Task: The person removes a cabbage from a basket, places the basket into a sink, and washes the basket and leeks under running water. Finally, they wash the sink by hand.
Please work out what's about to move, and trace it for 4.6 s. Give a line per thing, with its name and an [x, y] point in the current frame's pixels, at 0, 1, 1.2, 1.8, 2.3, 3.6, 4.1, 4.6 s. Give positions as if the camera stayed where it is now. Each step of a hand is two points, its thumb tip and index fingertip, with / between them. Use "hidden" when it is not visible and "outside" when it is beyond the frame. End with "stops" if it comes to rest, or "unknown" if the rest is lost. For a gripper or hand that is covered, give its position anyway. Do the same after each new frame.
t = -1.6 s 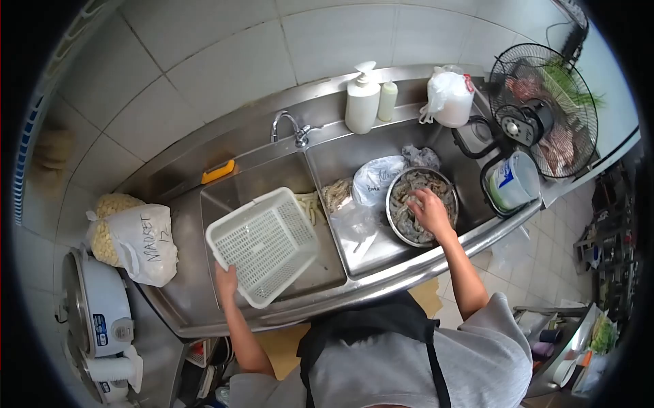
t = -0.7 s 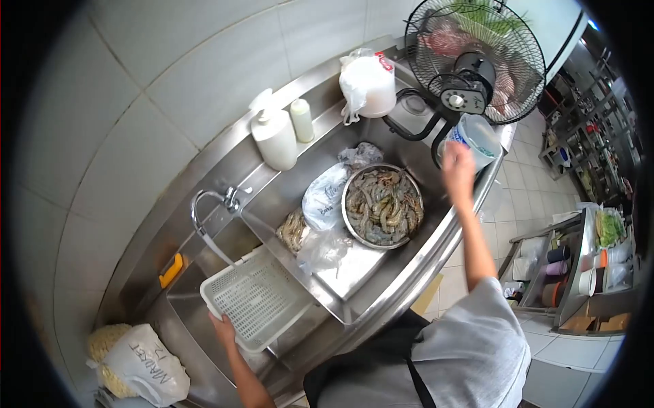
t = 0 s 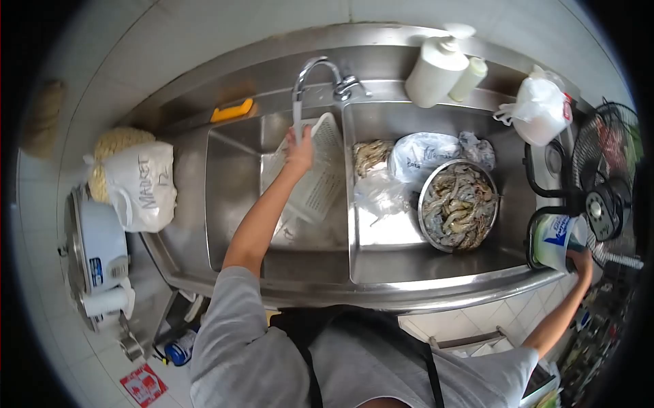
white perforated plastic basket: [312, 171] [279, 189] [281, 190] [282, 189] [283, 174] [270, 194] [261, 213] [256, 208]
small blue-green sponge: [575, 248] [275, 172] [275, 171] [276, 197] [283, 172] [318, 192] [283, 200] [270, 199]
left hand: [309, 137]/[302, 127] [257, 190]/[258, 177] [256, 194]/[259, 180] [255, 180]/[258, 180] [272, 172]/[262, 153] [247, 199]/[249, 185] [241, 220]/[245, 203] [242, 213]/[243, 192]
right hand: [570, 251]/[575, 247] [283, 183]/[285, 174] [289, 174]/[293, 169] [278, 211]/[274, 208] [316, 164]/[320, 164] [329, 200]/[330, 189] [293, 205]/[293, 197] [247, 239]/[243, 231]

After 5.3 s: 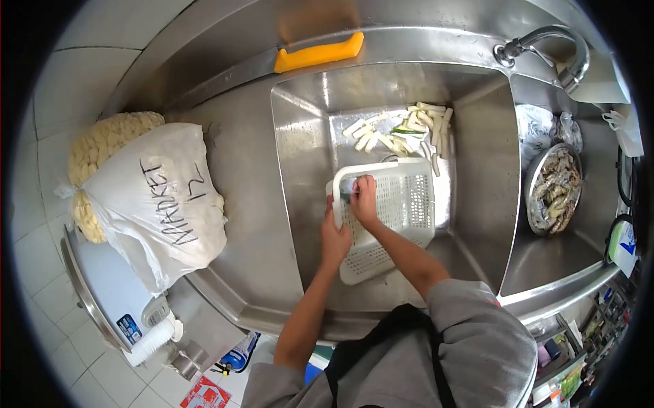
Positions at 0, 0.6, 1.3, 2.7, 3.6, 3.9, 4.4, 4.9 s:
white perforated plastic basket: [384, 216] [380, 227] [388, 215] [382, 209] [450, 264] [459, 232] [402, 228] [400, 297]
small blue-green sponge: [348, 188] [343, 189] [422, 175] [436, 224] [506, 305] [536, 276] [507, 302] hidden
left hand: [339, 219]/[338, 201] [343, 231]/[332, 197] [351, 217]/[345, 192] [339, 200]/[340, 180] [438, 242]/[421, 228] [422, 249]/[423, 237] [313, 281]/[334, 257] [267, 363]/[275, 335]
right hand: [354, 185]/[357, 183] [340, 190]/[345, 182] [427, 179]/[426, 168] [436, 215]/[441, 202] [480, 270]/[494, 257] [504, 221]/[511, 214] [488, 260]/[498, 251] [531, 193]/[510, 182]

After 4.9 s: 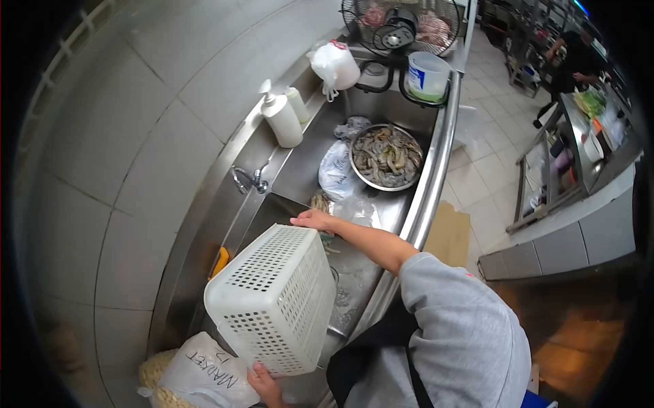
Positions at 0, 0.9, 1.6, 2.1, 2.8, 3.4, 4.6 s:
white perforated plastic basket: [274, 298] [286, 256] [287, 227] [288, 234] [287, 259] [303, 248] [292, 252]
left hand: [254, 361]/[259, 355] [272, 283]/[272, 281] [271, 230]/[270, 230] [261, 236]/[268, 231] [259, 227]/[262, 223] [268, 248]/[269, 249] [285, 245]/[271, 239]
right hand: [292, 218]/[295, 224] [429, 40]/[432, 38] [264, 171]/[254, 164] [250, 231]/[251, 236] [277, 230]/[274, 219] [258, 223]/[257, 230] [267, 231]/[269, 227]

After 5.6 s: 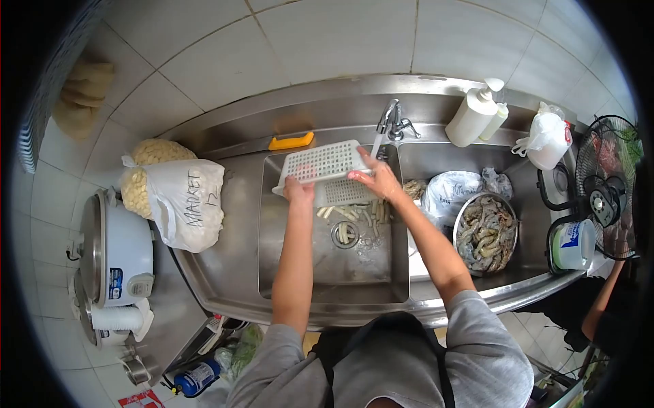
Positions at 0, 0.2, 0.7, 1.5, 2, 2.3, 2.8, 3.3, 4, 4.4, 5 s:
white perforated plastic basket: [327, 173] [334, 192] [344, 202] [389, 210] [392, 210] [355, 194] [326, 189] [344, 196] [327, 215] [322, 227] [294, 266]
chrome gooseneck faucet: [391, 114] [391, 114] [391, 114] [391, 114] [391, 114] [391, 114] [391, 114] [391, 114] [391, 114] [391, 115] [388, 128]
left hand: [291, 169]/[294, 162] [313, 155]/[318, 154] [398, 179]/[386, 159] [351, 189]/[344, 167] [358, 198]/[356, 182] [368, 213]/[362, 211] [316, 178]/[319, 178] [363, 178]/[360, 170] [298, 197]/[305, 196] [304, 210]/[304, 210] [269, 252]/[265, 251]
right hand: [354, 167]/[365, 146] [362, 185]/[359, 159] [406, 208]/[408, 211] [451, 236]/[453, 239] [448, 240]/[451, 240] [406, 206]/[409, 192] [360, 180]/[342, 168] [400, 142]/[398, 136] [366, 157]/[359, 153] [411, 125]/[412, 127] [421, 140]/[420, 129]

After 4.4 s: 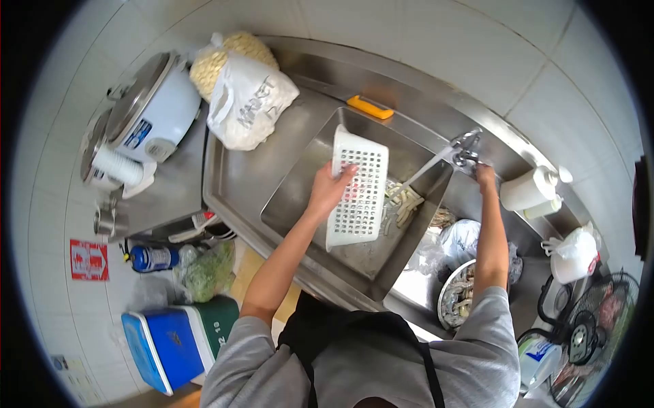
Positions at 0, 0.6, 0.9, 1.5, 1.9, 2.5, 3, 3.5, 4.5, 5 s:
white perforated plastic basket: [358, 190] [313, 206] [299, 214] [305, 244] [273, 224] [188, 284] [169, 258] [182, 266] [177, 242] [189, 232]
left hand: [353, 165]/[352, 166] [301, 180]/[297, 178] [311, 178]/[297, 172] [216, 265]/[215, 255] [181, 287]/[188, 273] [175, 308]/[178, 305] [168, 274]/[170, 274] [171, 288]/[173, 288] [176, 253]/[182, 257] [193, 261]/[199, 262]
right hand: [478, 163]/[477, 165] [480, 177]/[485, 168] [351, 220]/[342, 184] [352, 271]/[327, 245] [313, 320]/[341, 300] [203, 251]/[213, 245] [205, 244]/[209, 245] [196, 226]/[197, 229] [189, 234]/[193, 240] [199, 224]/[202, 225]

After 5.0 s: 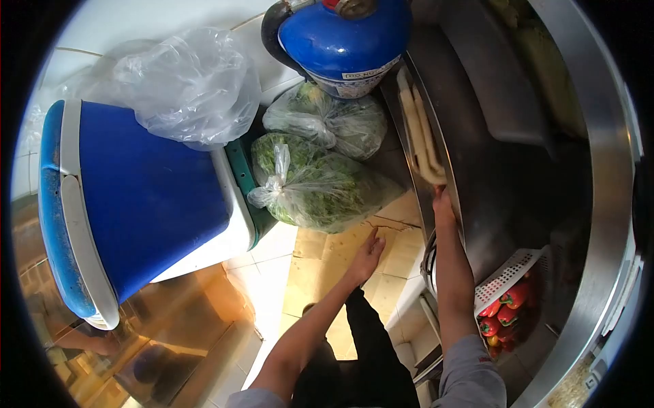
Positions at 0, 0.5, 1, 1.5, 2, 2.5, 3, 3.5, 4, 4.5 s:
left hand: [383, 237]/[374, 225] [403, 318]/[405, 298] outside outside outside [441, 394]/[440, 392] outside outside/[436, 407] outside outside
right hand: [447, 173]/[441, 170] [411, 302]/[390, 291] outside outside outside [442, 397]/[435, 398] outside outside outside outside

